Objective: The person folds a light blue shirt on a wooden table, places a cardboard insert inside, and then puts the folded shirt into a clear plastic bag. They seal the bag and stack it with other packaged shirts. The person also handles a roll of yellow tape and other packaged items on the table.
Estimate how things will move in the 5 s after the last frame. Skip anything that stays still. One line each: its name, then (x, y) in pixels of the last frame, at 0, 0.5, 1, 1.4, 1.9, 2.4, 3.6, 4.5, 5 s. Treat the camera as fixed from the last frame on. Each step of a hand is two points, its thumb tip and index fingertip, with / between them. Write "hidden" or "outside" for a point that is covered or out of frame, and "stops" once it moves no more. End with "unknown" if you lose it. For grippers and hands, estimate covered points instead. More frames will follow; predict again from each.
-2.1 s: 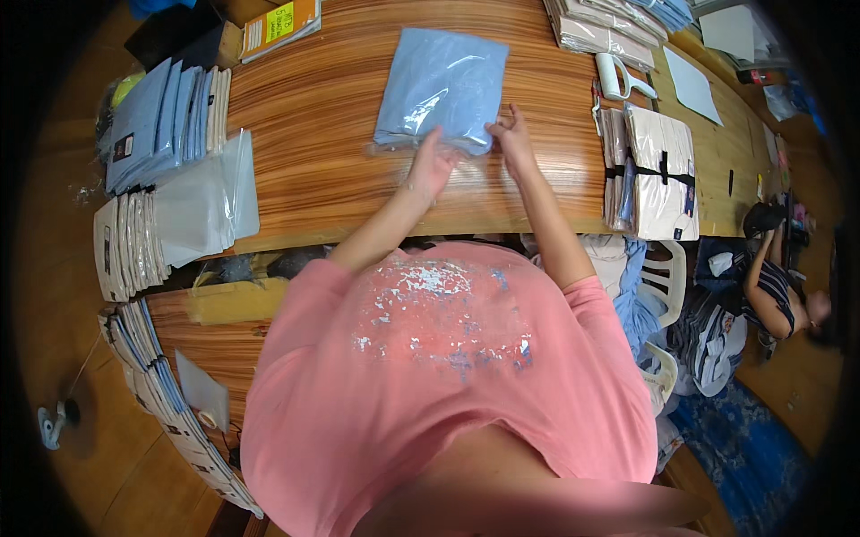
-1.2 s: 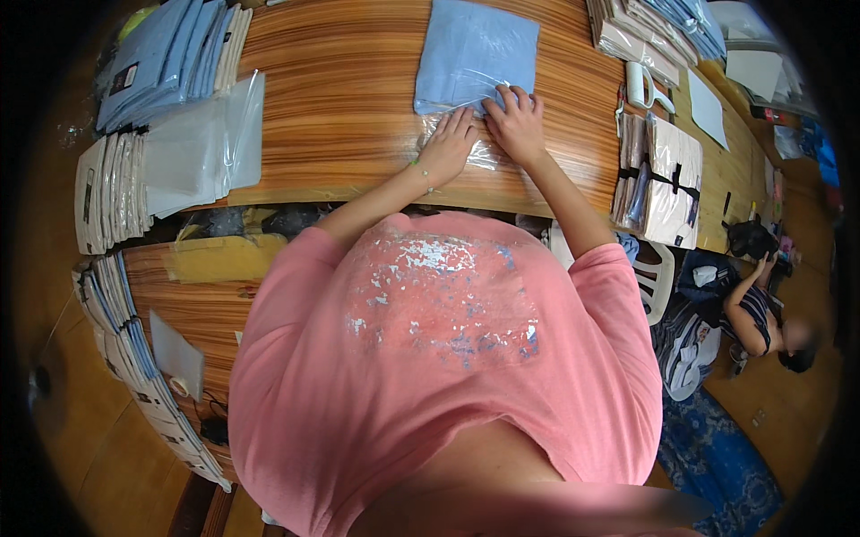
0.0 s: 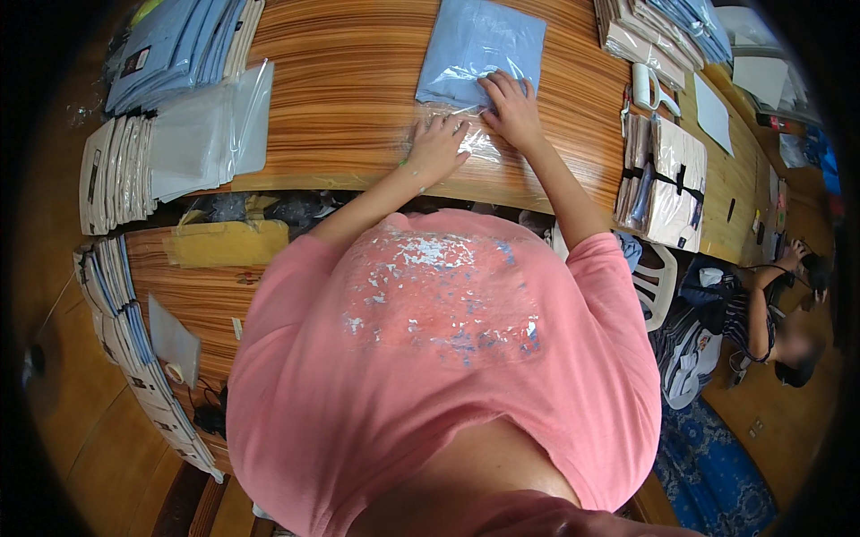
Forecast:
left hand: (465, 153)/(465, 127) (496, 107)/(518, 97) (489, 123)/(514, 113) (488, 123)/(514, 114) (488, 123)/(513, 113) (486, 124)/(512, 112) (486, 123)/(510, 113) (481, 126)/(505, 110) (413, 110)/(433, 108)
right hand: (487, 104)/(481, 81) (436, 141)/(432, 132) (430, 143)/(430, 139) (433, 178)/(427, 165) (470, 155)/(471, 147) (473, 189)/(469, 174) (501, 180)/(499, 169) (521, 157)/(520, 141) (513, 152)/(511, 142)

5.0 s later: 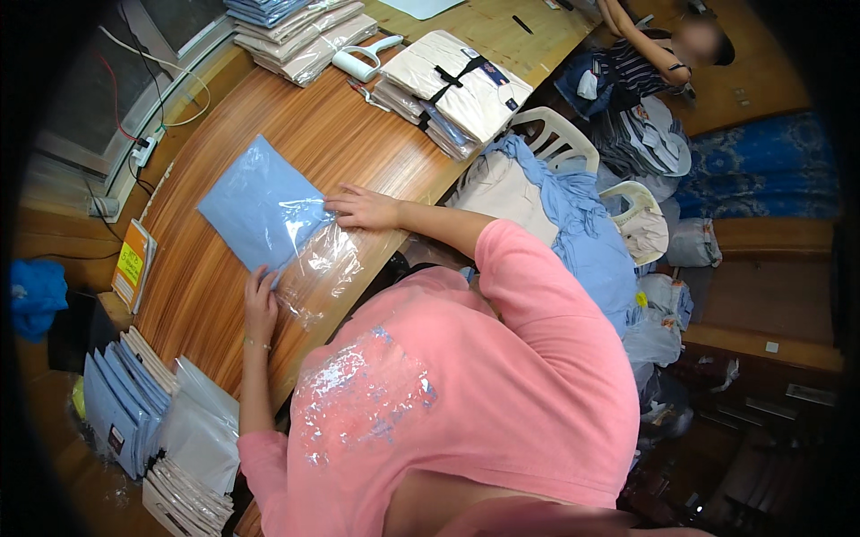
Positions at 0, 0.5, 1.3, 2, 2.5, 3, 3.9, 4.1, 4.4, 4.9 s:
left hand: (271, 289)/(277, 273) (274, 300)/(274, 289) (277, 291)/(275, 282) (244, 257)/(248, 263) (233, 243)/(236, 243) (236, 238)/(237, 242) (235, 241)/(233, 243) (237, 245)/(235, 249) (234, 248)/(229, 244) (242, 264)/(227, 251)
right hand: (348, 226)/(338, 222) (351, 217)/(341, 216) (339, 218)/(340, 212) (302, 180)/(306, 179) (302, 181)/(305, 180) (304, 180)/(308, 179) (301, 163)/(306, 167) (296, 174)/(304, 173) (294, 180)/(299, 176) (294, 190)/(293, 178)

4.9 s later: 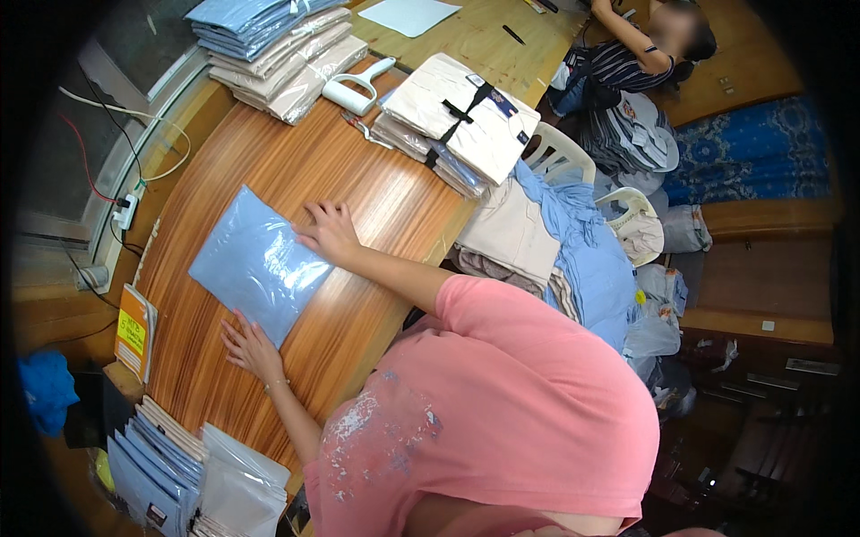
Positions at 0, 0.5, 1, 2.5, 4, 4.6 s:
light blue shirt in clear plastic bag: (262, 264) (258, 268) (257, 265) (258, 272) (270, 294) (275, 293)
left hand: (254, 323)/(235, 311) (255, 323)/(231, 313) (224, 301)/(177, 307) (291, 324)/(272, 311) (231, 269)/(216, 262) (234, 269)/(218, 262)
right hand: (300, 244)/(296, 229) (304, 247)/(295, 228) (238, 188)/(233, 163) (327, 255)/(298, 242) (230, 270)/(222, 253) (234, 269)/(224, 252)

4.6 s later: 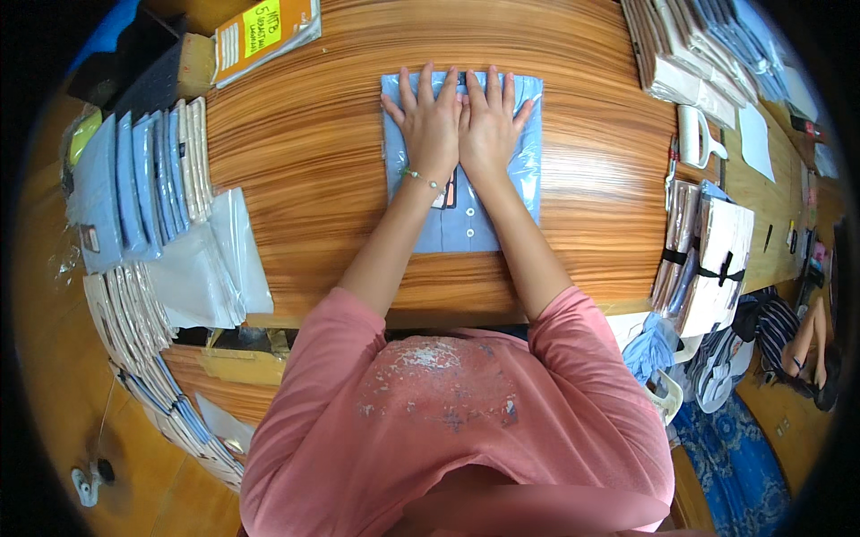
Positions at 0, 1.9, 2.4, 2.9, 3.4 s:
light blue shirt in clear plastic bag: (462, 161) (456, 282) stops

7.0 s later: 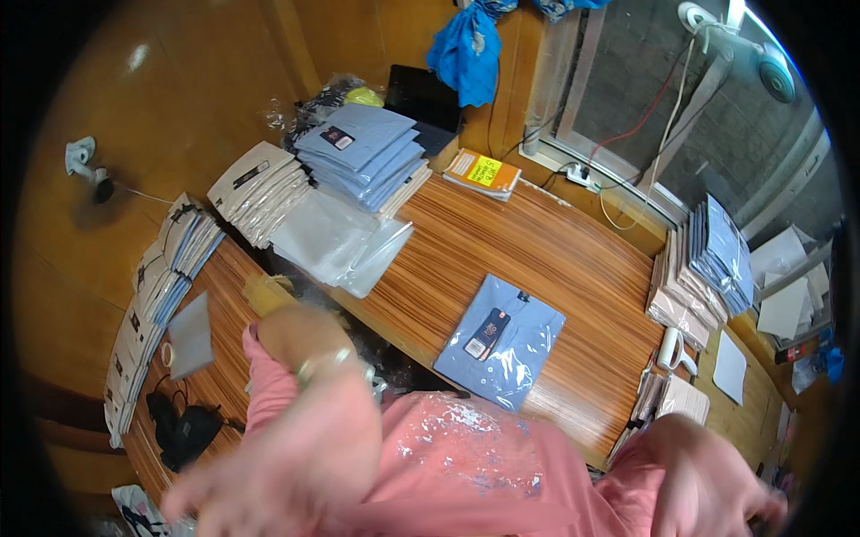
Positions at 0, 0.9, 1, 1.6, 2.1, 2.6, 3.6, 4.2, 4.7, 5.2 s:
light blue shirt in clear plastic bag: (501, 340) (497, 301) (492, 301) (483, 310) (462, 307) (431, 246) (270, 159) (276, 159) (263, 157) (263, 157)
left hand: outside (439, 282)/(463, 284) (442, 281)/(461, 283) (447, 299)/(450, 281) (430, 285)/(415, 255) (348, 262)/(362, 262) (235, 167)/(232, 168) (232, 175)/(229, 183) (226, 207)/(213, 217) (320, 203)/(299, 192)
right hand: (706, 474)/(762, 471) (549, 315)/(550, 295) (543, 312)/(546, 294) (529, 308)/(522, 303) (497, 314)/(499, 298) (458, 235)/(474, 203) (398, 220)/(393, 208) (256, 271)/(232, 256) (266, 314)/(227, 297) (423, 297)/(392, 231)

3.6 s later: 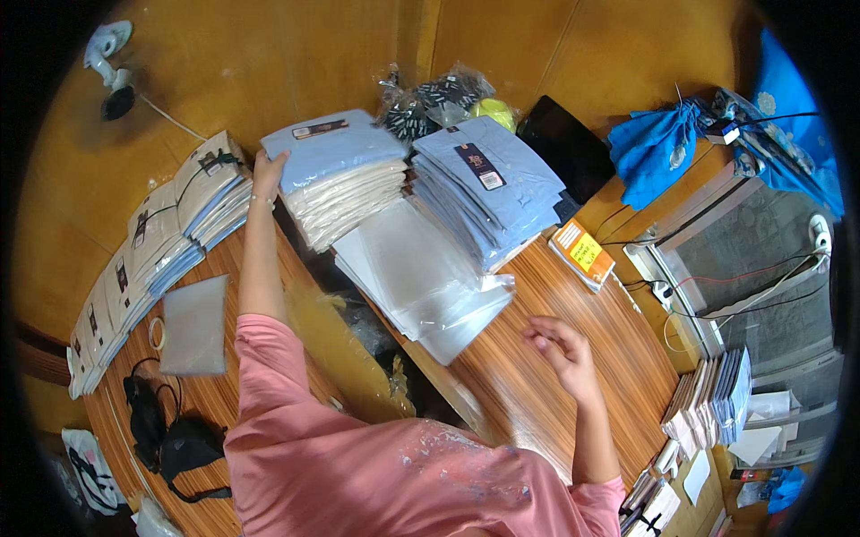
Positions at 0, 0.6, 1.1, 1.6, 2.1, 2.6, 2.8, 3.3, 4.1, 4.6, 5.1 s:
left hand: (289, 145)/(281, 142) (278, 151)/(269, 156) (274, 211)/(247, 212) (425, 262)/(393, 231) (513, 297)/(519, 271) (546, 223)/(552, 210) (573, 250)/(581, 240) (540, 403)/(555, 377) (470, 123)/(467, 113) (460, 111)/(464, 93) (400, 102)/(395, 102)
right hand: (539, 341)/(534, 320) outside outside (656, 530)/(685, 517) (572, 427)/(588, 422) (578, 394)/(596, 387) (578, 394)/(595, 387) (577, 394)/(595, 388) (578, 356)/(595, 346) (558, 335)/(573, 325) (559, 337)/(574, 327)

